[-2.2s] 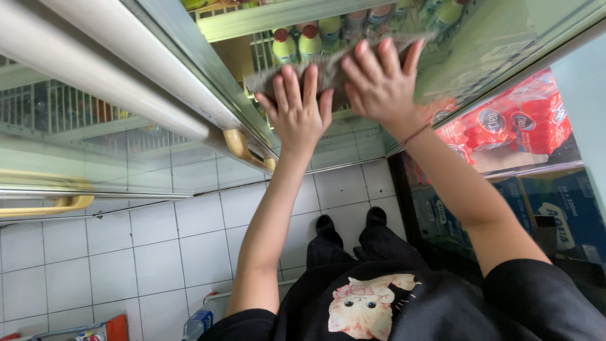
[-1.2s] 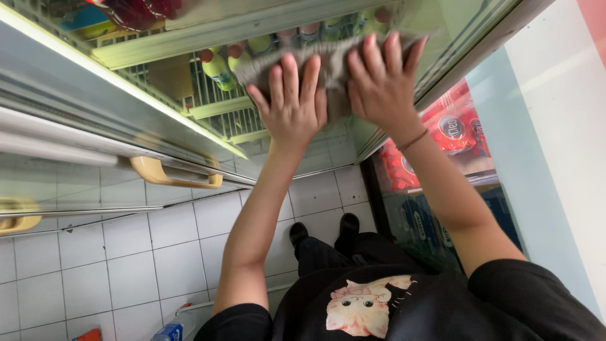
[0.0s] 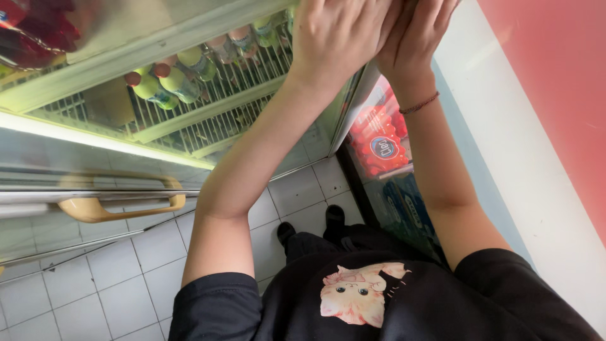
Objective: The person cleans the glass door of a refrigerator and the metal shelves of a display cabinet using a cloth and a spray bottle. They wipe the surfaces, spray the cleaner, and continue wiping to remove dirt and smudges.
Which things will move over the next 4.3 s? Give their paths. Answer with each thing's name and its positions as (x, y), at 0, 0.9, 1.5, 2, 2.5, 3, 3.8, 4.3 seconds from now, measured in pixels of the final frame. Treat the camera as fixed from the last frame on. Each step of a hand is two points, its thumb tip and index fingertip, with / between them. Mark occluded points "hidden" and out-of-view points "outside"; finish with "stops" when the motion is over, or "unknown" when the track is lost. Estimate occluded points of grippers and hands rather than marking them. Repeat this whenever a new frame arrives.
plain grey-brown cloth: (390, 19) (271, 81) (232, 154) (146, 153) (206, 170) (245, 176) (223, 159) (271, 168)
left hand: (383, 0)/outside (251, 92)/(243, 66) (224, 166)/(211, 151) (131, 169)/(100, 160) (199, 176)/(187, 174) (237, 179)/(231, 179) (245, 144)/(214, 136) (283, 165)/(281, 161)
right hand: (407, 7)/outside (300, 89)/(298, 47) (255, 159)/(242, 142) (191, 159)/(161, 146) (232, 172)/(214, 168) (258, 177)/(248, 173) (295, 171)/(292, 164) (323, 165)/(323, 160)

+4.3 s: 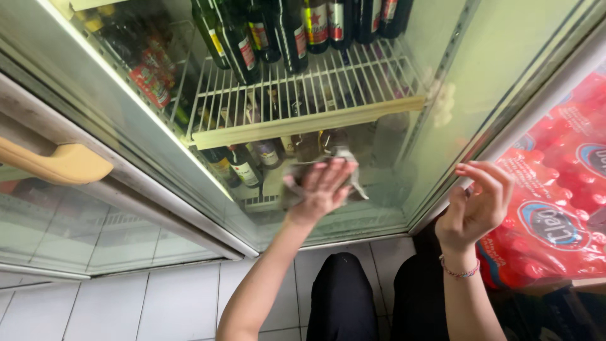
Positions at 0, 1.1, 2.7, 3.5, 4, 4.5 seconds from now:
plain grey-brown cloth: (322, 180) (371, 64) (336, 151) (288, 205) (266, 230) (200, 199)
left hand: (349, 182)/(349, 163) (430, 46)/outside (386, 145)/(362, 119) unknown
right hand: (462, 181)/(467, 167) (512, 192)/(520, 178) (420, 239)/(420, 229) (340, 246)/(335, 238) (326, 256)/(322, 249) (313, 256)/(307, 250)

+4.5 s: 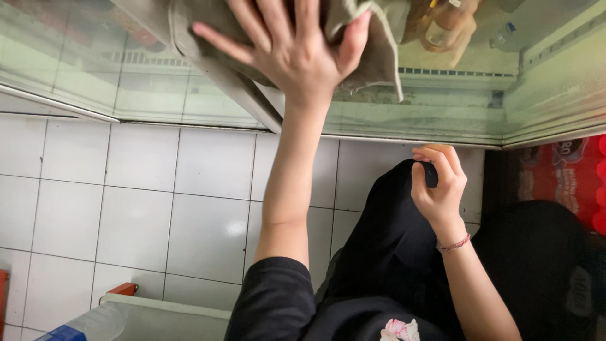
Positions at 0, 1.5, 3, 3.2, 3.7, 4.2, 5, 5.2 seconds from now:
plain grey-brown cloth: (284, 38) (424, 129) (485, 145) (541, 166) hidden hidden hidden hidden
left hand: (367, 3)/outside (418, 132)/(450, 129) (474, 159)/(499, 149) (525, 183)/(542, 171) unknown
right hand: (419, 161)/(416, 151) (485, 196)/(487, 185) (603, 216)/outside outside outside unknown

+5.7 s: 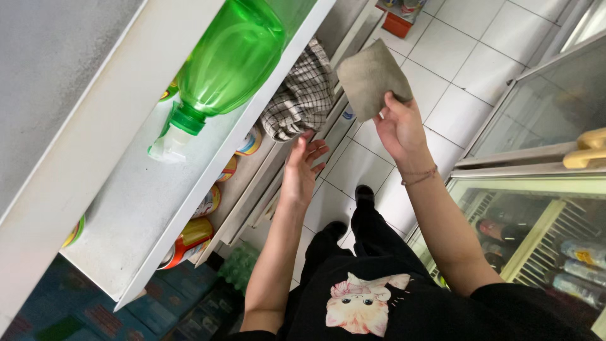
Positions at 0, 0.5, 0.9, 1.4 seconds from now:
plain grey-brown cloth: (373, 80) (337, 42) (334, 45) (330, 50)
black-and-white checkered cloth: (299, 95) (299, 97) (305, 129) (326, 150)
left hand: (299, 139)/(310, 131) (295, 120)/(306, 117) (318, 166)/(301, 152) (321, 194)/(322, 187)
right hand: (387, 94)/(390, 80) (350, 52)/(356, 44) (342, 54)/(349, 48) (399, 110)/(354, 112)

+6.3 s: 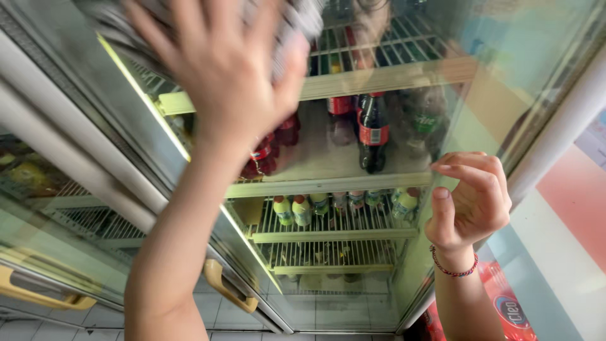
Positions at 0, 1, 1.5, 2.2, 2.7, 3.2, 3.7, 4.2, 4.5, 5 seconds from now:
black-and-white checkered cloth: (208, 27) (242, 250) (300, 244) (366, 267) (447, 202) (376, 282) (308, 277) (236, 246) (262, 267) (295, 316)
left hand: (283, 60)/(276, 11) (240, 262)/(250, 259) (297, 257)/(312, 251) (379, 278)/(394, 264) (465, 210)/(498, 196) (375, 306)/(375, 306) (324, 285)/(328, 277) (253, 273)/(258, 249) (275, 282)/(275, 273) (300, 325)/(300, 321)
right hand: (440, 179)/(450, 166) (309, 257)/(307, 249) (351, 275)/(351, 269) (452, 275)/(452, 265) (473, 294)/(474, 286) (450, 313)/(448, 304) (372, 319)/(365, 308) (324, 312)/(317, 301) (325, 290)/(320, 282) (340, 312)/(338, 304)

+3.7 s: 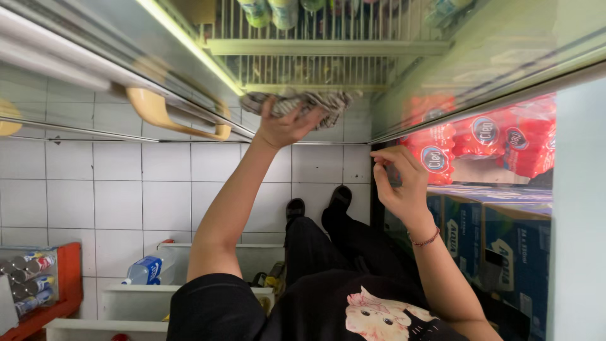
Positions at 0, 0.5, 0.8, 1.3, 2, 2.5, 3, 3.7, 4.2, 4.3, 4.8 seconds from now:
black-and-white checkered cloth: (298, 106) (183, 62) (233, 91) (276, 133) (327, 127) (344, 111) (270, 102) (322, 108) (349, 137) (335, 131) (396, 141)
left hand: (319, 115)/(325, 107) (221, 106)/(222, 67) (254, 113)/(253, 100) (281, 141)/(282, 137) (329, 131)/(338, 131) (344, 123)/(352, 121) (294, 108)/(289, 98) (345, 120)/(346, 112) (353, 140)/(362, 136) (350, 142)/(350, 131) (392, 138)/(402, 140)
right hand: (382, 164)/(376, 153) (321, 154)/(315, 142) (322, 126)/(317, 116) (329, 137)/(329, 130) (340, 149)/(357, 141) (340, 147)/(358, 136) (325, 146)/(335, 133) (371, 152)/(378, 145) (380, 149)/(387, 145) (385, 149)/(391, 145) (387, 156)/(394, 155)

